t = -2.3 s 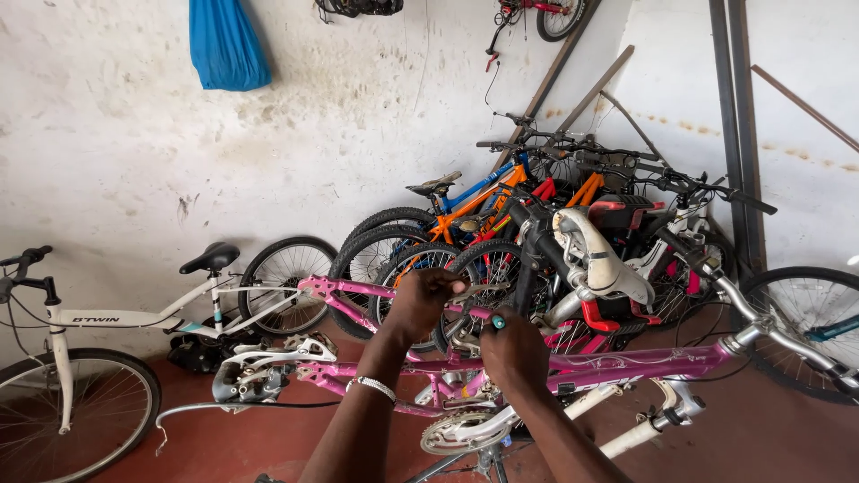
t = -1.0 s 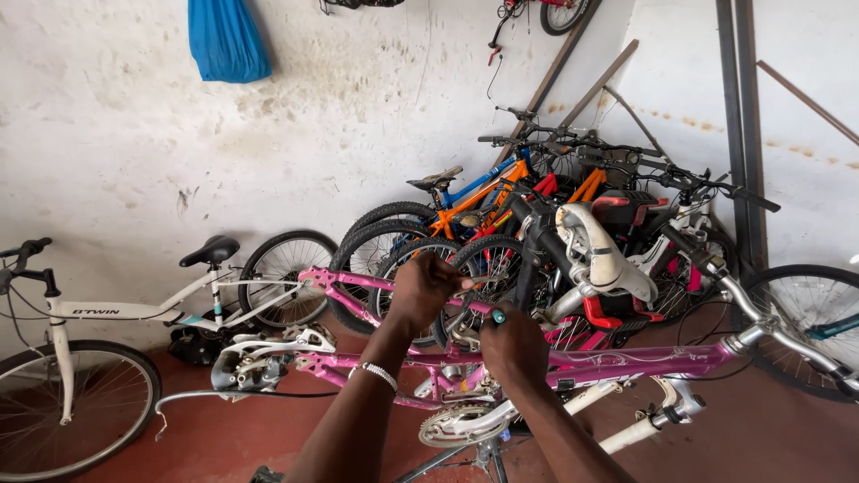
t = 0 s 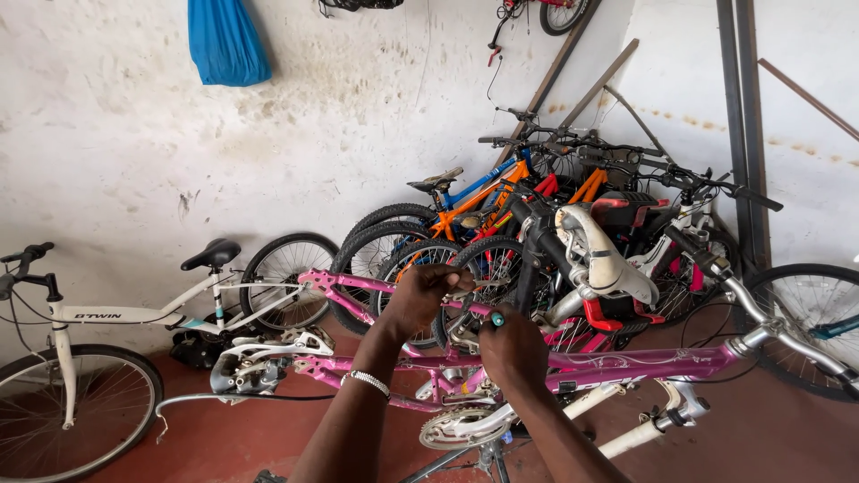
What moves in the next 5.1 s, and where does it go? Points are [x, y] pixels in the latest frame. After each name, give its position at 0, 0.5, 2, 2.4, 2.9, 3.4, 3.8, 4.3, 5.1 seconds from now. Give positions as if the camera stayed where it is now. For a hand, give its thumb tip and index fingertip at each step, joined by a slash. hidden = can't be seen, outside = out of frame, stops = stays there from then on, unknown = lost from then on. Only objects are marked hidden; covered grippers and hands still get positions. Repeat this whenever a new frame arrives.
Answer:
teal-handled hex key: [497, 321] [498, 320] [448, 227] [345, 250] [331, 259] [333, 256] [330, 256] [398, 245] [365, 249]
silver V-brake arm: [485, 283] [485, 283] hidden hidden hidden hidden hidden hidden [430, 267]
left hand: [465, 277]/[473, 278] [476, 288]/[468, 277] [437, 242]/[449, 264] [389, 259]/[388, 270] [374, 274]/[372, 280] [372, 271]/[370, 279] [373, 267]/[370, 273] [417, 242]/[424, 257] [385, 244]/[395, 261]
right hand: [487, 324]/[484, 327] [491, 323]/[486, 322] [408, 215]/[437, 241] [442, 309]/[439, 294] [440, 306]/[441, 299] [447, 303]/[443, 293] [449, 234]/[446, 220] [434, 250]/[446, 251] [435, 302]/[444, 288]

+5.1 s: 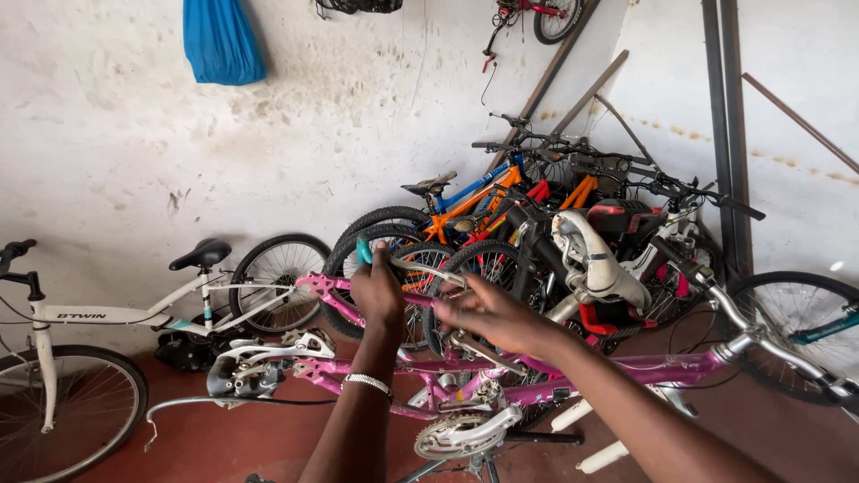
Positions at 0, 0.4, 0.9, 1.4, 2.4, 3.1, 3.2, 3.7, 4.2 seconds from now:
teal-handled hex key: [365, 252] [369, 255] [371, 255] [376, 254] [370, 252] [383, 256] stops
silver V-brake arm: [429, 271] [434, 274] [433, 274] [434, 277] [427, 263] [396, 264] [394, 264] [400, 268] [402, 267]
right hand: [436, 305]/[444, 292] [451, 355]/[441, 340] [461, 351]/[441, 343] [449, 352]/[457, 328] [457, 340]/[457, 339] [446, 343]/[440, 324] [446, 335]/[467, 329] [448, 335]/[453, 313] [460, 347]/[450, 337]

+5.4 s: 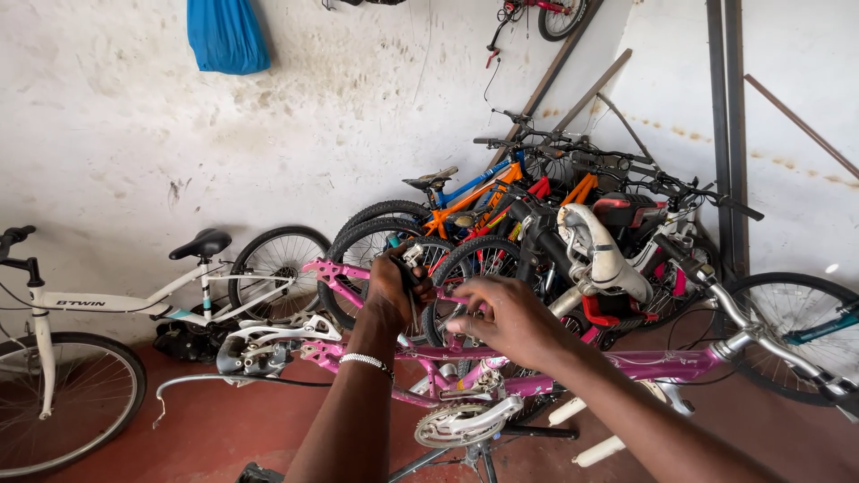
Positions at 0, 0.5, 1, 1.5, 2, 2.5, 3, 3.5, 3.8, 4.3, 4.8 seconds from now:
right hand: [453, 324]/[459, 304] [470, 327]/[460, 318] [467, 321]/[460, 320] [466, 318]/[464, 317] [462, 313]/[475, 318] [462, 322]/[456, 305] [470, 317]/[462, 312] [464, 314]/[464, 314] [466, 320]/[460, 311] [468, 314]/[463, 314] [456, 288]/[462, 295]

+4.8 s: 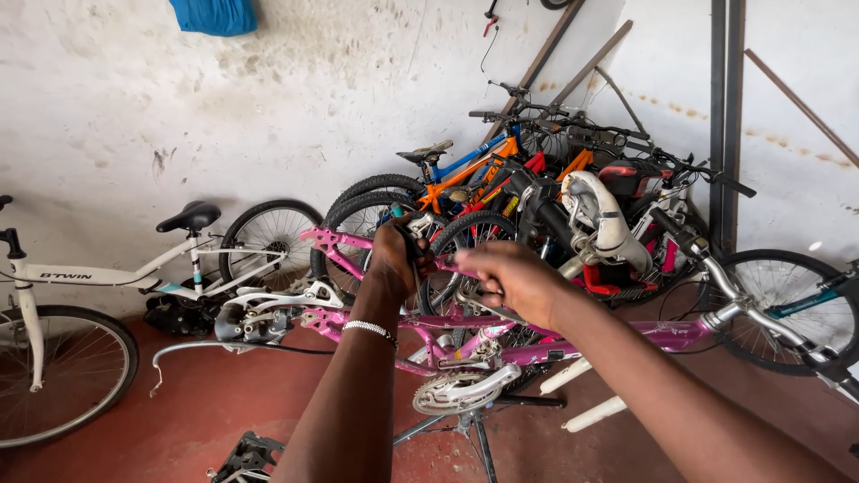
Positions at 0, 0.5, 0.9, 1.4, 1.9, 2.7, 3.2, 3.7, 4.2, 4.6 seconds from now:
teal-handled hex key: [397, 213] [399, 213] [399, 213] [418, 214] [422, 217] [409, 213] [380, 216] stops
silver V-brake arm: [424, 225] [422, 225] [422, 226] [428, 233] [432, 243] [431, 244] [428, 216] stops
silver V-brake arm: [494, 310] [463, 308] [462, 296] [475, 258] [444, 247] [446, 233] [424, 233] stops
left hand: [408, 217]/[418, 235] [408, 217]/[418, 234] [409, 220]/[419, 236] [425, 224]/[439, 234] [434, 224]/[448, 244] [432, 223]/[445, 230] [395, 217]/[421, 219] stops
right hand: [458, 258]/[463, 265] [459, 307]/[451, 298] [480, 301]/[456, 296] [468, 225]/[474, 226] [445, 205]/[464, 221] [440, 206]/[442, 216] [478, 279]/[467, 268] [469, 283]/[469, 274] [464, 282]/[462, 277] [458, 285]/[467, 285]

